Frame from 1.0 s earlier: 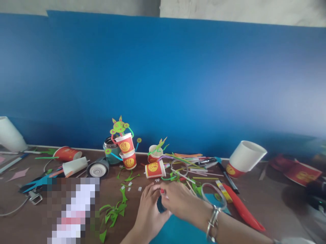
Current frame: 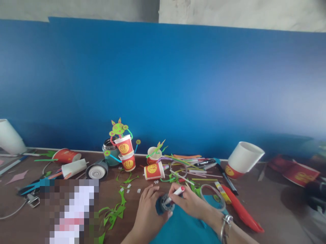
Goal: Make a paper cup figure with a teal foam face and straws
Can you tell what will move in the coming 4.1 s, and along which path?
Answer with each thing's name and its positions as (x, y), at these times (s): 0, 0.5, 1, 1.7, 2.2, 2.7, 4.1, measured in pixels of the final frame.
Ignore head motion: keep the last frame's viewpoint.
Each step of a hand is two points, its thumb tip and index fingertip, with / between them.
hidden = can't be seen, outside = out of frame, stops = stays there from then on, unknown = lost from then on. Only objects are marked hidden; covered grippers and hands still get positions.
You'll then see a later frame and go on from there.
white marker with red end: (176, 195) (184, 188) (189, 193) (189, 192) (189, 203) (187, 206) (170, 208)
small clear tape roll: (166, 203) (166, 202) (173, 204) (174, 204) (174, 204) (174, 203) hidden
left hand: (166, 213)/(165, 196) (165, 210)/(164, 196) (174, 216)/(172, 198) (174, 215)/(172, 196) (174, 213)/(172, 195) (176, 214)/(172, 195) (165, 209)/(171, 201)
right hand: (172, 195)/(173, 200) (188, 183)/(187, 186) (190, 188)/(189, 191) (193, 187)/(190, 189) (185, 198)/(185, 206) (182, 201)/(181, 208) (173, 208)/(168, 207)

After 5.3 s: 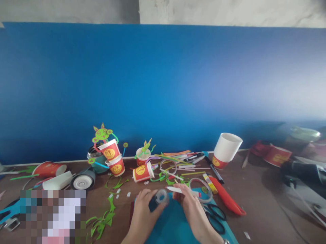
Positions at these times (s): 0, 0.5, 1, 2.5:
white marker with red end: (179, 190) (183, 192) (179, 198) (186, 192)
small clear tape roll: (161, 197) (153, 192) (153, 190) (167, 217)
left hand: (163, 202)/(160, 191) (155, 195)/(151, 187) (154, 194)/(150, 186) (165, 226)/(164, 207)
right hand: (182, 187)/(175, 185) (185, 187)/(181, 186) (174, 196)/(173, 201) (179, 186)/(175, 182)

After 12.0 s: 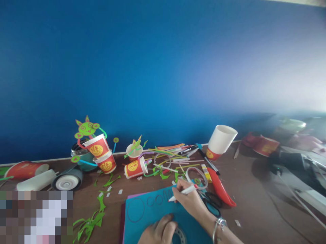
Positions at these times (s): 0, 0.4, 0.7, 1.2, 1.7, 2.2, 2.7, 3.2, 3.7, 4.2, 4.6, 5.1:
left hand: (168, 231)/(174, 227) (169, 233)/(175, 227) (169, 236)/(174, 226) (170, 237)/(175, 227) (170, 237)/(174, 226) (169, 236)/(175, 227) (172, 237)/(175, 227) (170, 238)/(175, 226) (171, 237)/(175, 227) (173, 240)/(175, 227) (173, 239)/(175, 227) (170, 238)/(175, 226)

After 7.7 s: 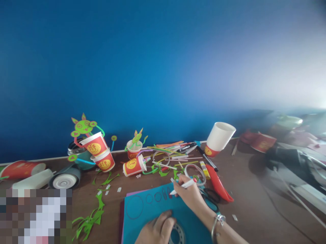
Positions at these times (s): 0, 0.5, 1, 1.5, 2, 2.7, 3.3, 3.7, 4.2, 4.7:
white marker with red end: (183, 187) (181, 188) (179, 187) (179, 187) (179, 188) (179, 188) (178, 183) (172, 189) stops
left hand: (170, 234)/(174, 223) (171, 232)/(173, 222) (170, 234)/(173, 222) (166, 233)/(173, 222) (166, 233)/(173, 222) (169, 235)/(174, 222) outside/(176, 219) outside/(172, 223) (170, 231)/(171, 222) outside/(171, 222)
right hand: (173, 182)/(180, 188) (172, 181)/(178, 189) (170, 183)/(176, 190) (170, 182)/(176, 189) (171, 184)/(176, 190) (170, 183)/(177, 190) (166, 180)/(171, 186) (163, 186)/(168, 191) stops

